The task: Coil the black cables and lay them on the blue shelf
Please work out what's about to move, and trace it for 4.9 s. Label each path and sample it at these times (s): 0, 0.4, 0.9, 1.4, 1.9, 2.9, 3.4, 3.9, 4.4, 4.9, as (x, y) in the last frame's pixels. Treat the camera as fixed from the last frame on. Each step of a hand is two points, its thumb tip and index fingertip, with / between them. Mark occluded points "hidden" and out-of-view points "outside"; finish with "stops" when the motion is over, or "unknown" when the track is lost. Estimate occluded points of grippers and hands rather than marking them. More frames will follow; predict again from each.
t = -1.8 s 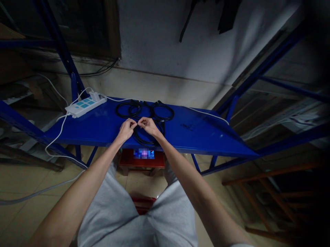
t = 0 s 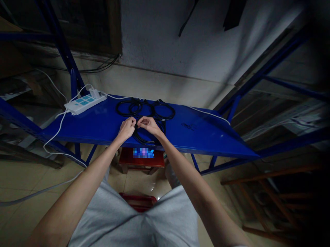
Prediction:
small black twist tie: (137, 123) (136, 123) (137, 123) (137, 122) (138, 122) (141, 119) (143, 119) stops
right hand: (137, 124)/(138, 124) (137, 124)/(139, 121) (138, 124)/(138, 122) (137, 122)/(140, 124) (139, 121)/(140, 122) (142, 117)/(145, 120) (145, 115)/(146, 119) stops

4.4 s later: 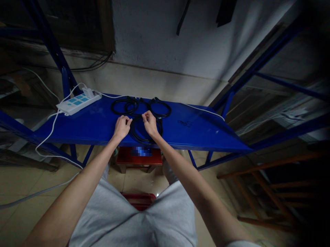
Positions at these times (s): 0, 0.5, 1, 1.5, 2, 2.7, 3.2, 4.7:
small black twist tie: (141, 117) (141, 115) (187, 115) (211, 125) (196, 123) stops
left hand: (131, 120)/(131, 123) (132, 119)/(132, 121) (135, 125)/(136, 120) (124, 115)/(125, 112) (106, 117)/(105, 113) (106, 115)/(103, 110) stops
right hand: (142, 114)/(144, 117) (142, 114)/(142, 116) (185, 114)/(185, 117) (211, 125)/(207, 122) (206, 127)/(205, 121) (203, 126)/(202, 121) stops

